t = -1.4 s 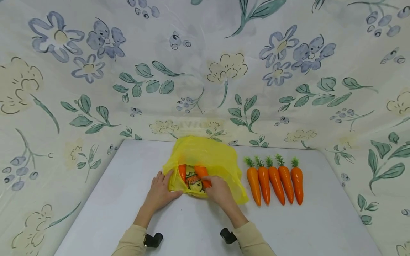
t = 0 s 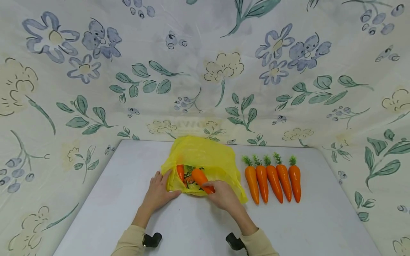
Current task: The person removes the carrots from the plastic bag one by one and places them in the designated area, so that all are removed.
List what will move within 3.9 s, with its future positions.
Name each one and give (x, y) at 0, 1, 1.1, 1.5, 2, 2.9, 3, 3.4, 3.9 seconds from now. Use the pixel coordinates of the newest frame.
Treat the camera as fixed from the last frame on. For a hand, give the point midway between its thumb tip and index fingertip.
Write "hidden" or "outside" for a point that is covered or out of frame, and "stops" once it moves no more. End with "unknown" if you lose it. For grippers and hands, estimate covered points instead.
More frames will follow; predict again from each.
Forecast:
orange toy carrot: (203, 181) (207, 182) (208, 182) (221, 171) (248, 162) (295, 161) (298, 161) (309, 168) (307, 177)
right hand: (196, 190) (202, 191) (204, 191) (217, 182) (243, 174) (285, 173) (288, 174) (296, 178) (295, 186)

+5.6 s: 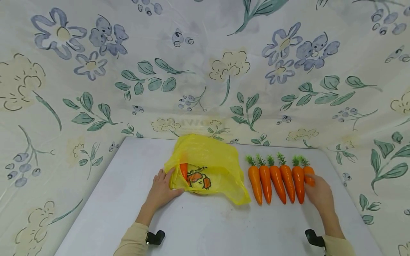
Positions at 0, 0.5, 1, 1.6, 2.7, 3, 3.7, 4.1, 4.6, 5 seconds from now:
right hand: (294, 179) (277, 170) (250, 165) (218, 166) (177, 171) (178, 170) (174, 174) (178, 172) stops

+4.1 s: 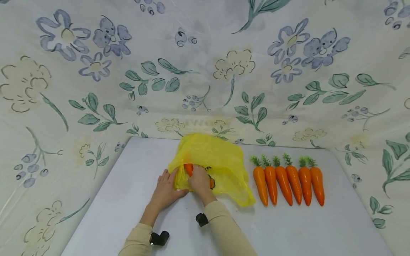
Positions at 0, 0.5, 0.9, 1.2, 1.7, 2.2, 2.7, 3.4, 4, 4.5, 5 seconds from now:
orange toy carrot: (189, 169) (189, 168) (191, 169) (193, 170) (196, 171) (200, 173) (202, 176) (204, 182) (209, 180) (219, 174) (256, 164)
right hand: (182, 172) (182, 174) (183, 175) (183, 176) (191, 176) (197, 180) (200, 182) (204, 187) (210, 186) (221, 181) (256, 172)

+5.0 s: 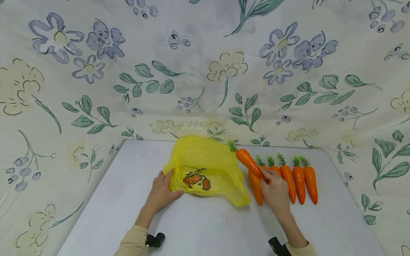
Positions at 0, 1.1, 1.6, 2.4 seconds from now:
orange toy carrot: (250, 164) (321, 175) (331, 183) (319, 181)
right hand: (250, 172) (319, 183) (329, 190) (313, 192)

